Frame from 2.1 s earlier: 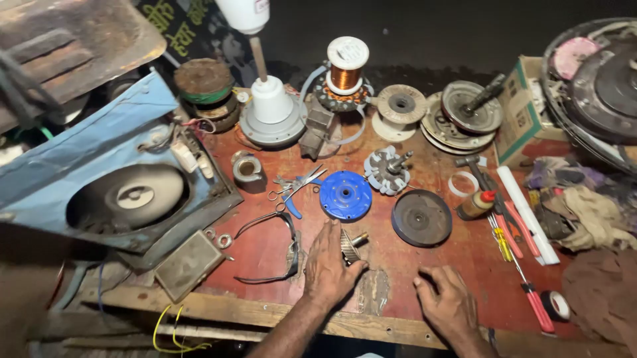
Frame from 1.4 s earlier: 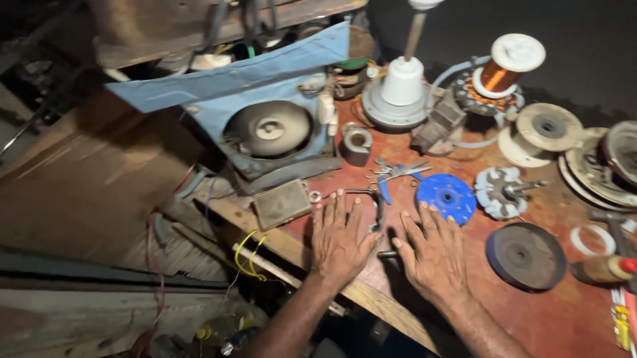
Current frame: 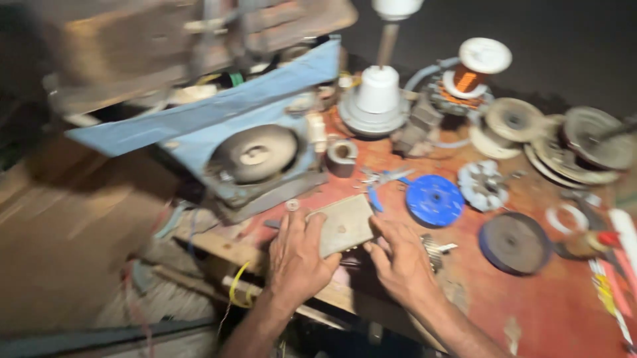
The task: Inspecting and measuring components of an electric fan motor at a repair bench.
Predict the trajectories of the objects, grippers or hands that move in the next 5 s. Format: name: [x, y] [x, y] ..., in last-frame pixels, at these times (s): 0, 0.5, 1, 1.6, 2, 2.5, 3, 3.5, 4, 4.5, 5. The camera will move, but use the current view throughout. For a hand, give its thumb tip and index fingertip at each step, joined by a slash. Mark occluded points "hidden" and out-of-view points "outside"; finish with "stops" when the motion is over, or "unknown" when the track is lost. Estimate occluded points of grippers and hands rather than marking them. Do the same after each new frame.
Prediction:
small hinged metal parts box: [340, 225] [515, 298] [509, 298] [506, 294] [506, 295] [507, 293] [501, 286] [501, 289] [484, 287] [476, 289] [480, 285]
left hand: [336, 256]/[322, 215] [495, 322]/[499, 288] [485, 306]/[493, 288] [481, 311]/[485, 282] [483, 314]/[487, 287] [498, 267]/[496, 258] [496, 245]/[489, 240] [480, 248]/[476, 225] [441, 270]/[443, 234] [437, 288]/[420, 235] [447, 273]/[429, 227]
right hand: [370, 247]/[376, 220] [530, 335]/[544, 312] [516, 327]/[531, 307] [517, 322]/[528, 304] [524, 325]/[532, 304] [526, 324]/[524, 319] [509, 321]/[511, 309] [526, 319]/[528, 307] [504, 297]/[501, 292] [484, 301]/[483, 288] [494, 317]/[494, 310]

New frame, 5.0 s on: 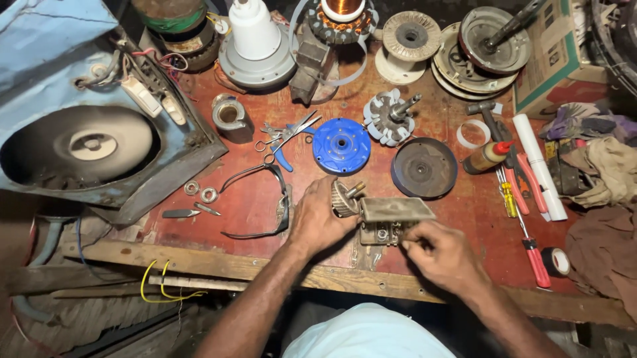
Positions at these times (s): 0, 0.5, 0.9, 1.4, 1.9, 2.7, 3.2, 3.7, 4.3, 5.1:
small hinged metal parts box: [390, 219] [399, 230] [399, 230] [399, 230] [392, 226] [391, 222] [386, 222] [375, 227] [380, 247] [380, 247]
finned rotor with steel shaft: [342, 198] [374, 208] [378, 220] [369, 210] [350, 202] [333, 203] [337, 201] [333, 202] [333, 203] [345, 210]
small dark metal sleeve: hidden hidden hidden hidden hidden hidden hidden hidden [401, 229] [435, 212]
left hand: [358, 216]/[334, 174] [372, 232]/[371, 181] [375, 240]/[381, 192] [374, 234]/[367, 183] [357, 223]/[345, 176] [345, 215]/[321, 181] [349, 223]/[324, 178] [351, 222]/[324, 174] [348, 224]/[324, 173] [353, 226]/[342, 177]
right hand: [408, 244]/[409, 237] [419, 216]/[417, 201] [402, 228]/[397, 215] [413, 225]/[414, 198] [405, 256]/[404, 207] [427, 203]/[431, 207] [399, 222]/[384, 211] [391, 225]/[392, 216] [416, 236]/[408, 219] [429, 220]/[433, 201]

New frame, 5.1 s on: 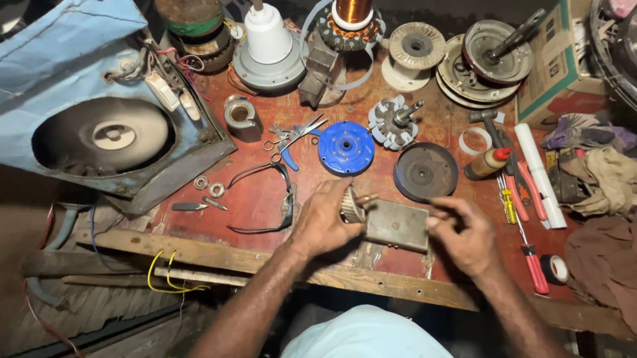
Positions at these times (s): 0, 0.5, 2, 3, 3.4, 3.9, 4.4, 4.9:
finned rotor with steel shaft: [351, 205] [377, 218] [381, 219] [348, 186] [354, 193] [350, 207] [343, 198] [365, 201]
small dark metal sleeve: [439, 215] hidden [407, 216] hidden hidden hidden hidden hidden
left hand: [358, 224]/[349, 176] [380, 238]/[382, 188] [385, 241]/[386, 191] [349, 170]/[341, 174] [360, 179]/[351, 186] [363, 193]/[345, 189] [346, 214]/[343, 183] [474, 221]/[480, 185]
right hand: [433, 222]/[437, 203] [412, 219]/[410, 209] [405, 231]/[400, 211] [397, 237]/[399, 228] [392, 228]/[401, 222] [370, 224]/[377, 205] [390, 232]/[392, 217] [488, 230]/[492, 218]

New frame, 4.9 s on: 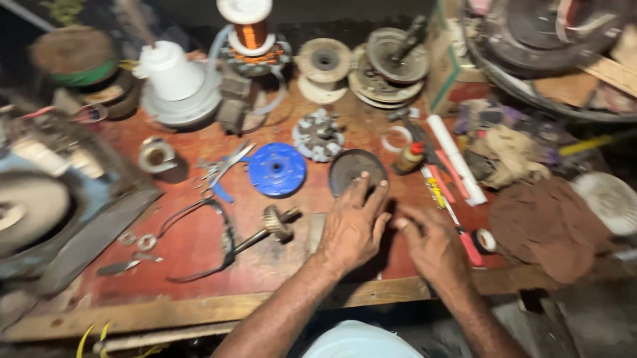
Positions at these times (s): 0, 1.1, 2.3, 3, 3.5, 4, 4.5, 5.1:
brown cloth rag: [545, 225] [523, 201] hidden hidden hidden hidden hidden hidden
left hand: [385, 218]/[382, 183] [499, 213]/[494, 199] outside unknown
right hand: [402, 221]/[405, 208] [522, 186]/[533, 168] outside unknown

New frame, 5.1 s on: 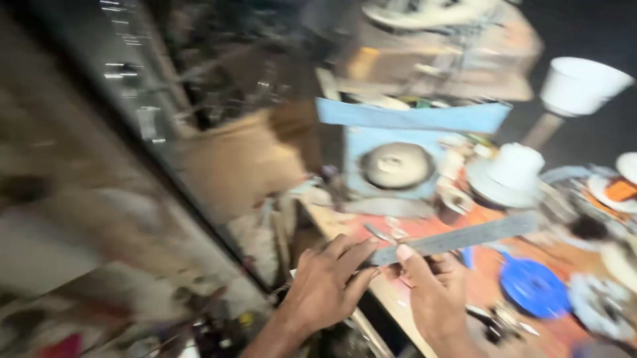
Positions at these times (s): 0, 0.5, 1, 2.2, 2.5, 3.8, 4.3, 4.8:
finned rotor with steel shaft: [497, 322] [497, 322] [517, 318] [565, 307] [568, 310] [572, 313] [555, 314] [538, 308]
steel ruler: [453, 240] outside outside outside outside outside outside outside
left hand: [375, 274]/[376, 240] [569, 351]/[572, 309] [515, 338]/[528, 294] [555, 324]/[601, 291] [550, 330]/[599, 293] [568, 327]/[603, 306] [542, 335]/[577, 291] [558, 335]/[539, 290]
right hand: [405, 254]/[398, 249] outside outside outside outside outside outside outside

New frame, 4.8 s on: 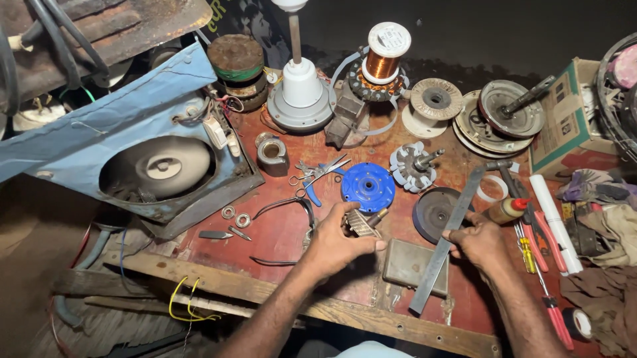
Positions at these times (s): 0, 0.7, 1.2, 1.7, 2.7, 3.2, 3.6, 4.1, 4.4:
finned rotor with steel shaft: [360, 226] [383, 250] [349, 236] [372, 236] [593, 316] outside outside outside outside
left hand: [379, 246]/[356, 206] [391, 282]/[385, 222] [362, 263]/[351, 215] [393, 248]/[388, 221] [542, 271]/[556, 289] [602, 262]/[604, 263] outside outside outside
right hand: [446, 233]/[464, 213] [403, 257]/[402, 246] [379, 249]/[377, 240] [387, 275]/[370, 235] [615, 349]/[581, 281] outside outside outside outside

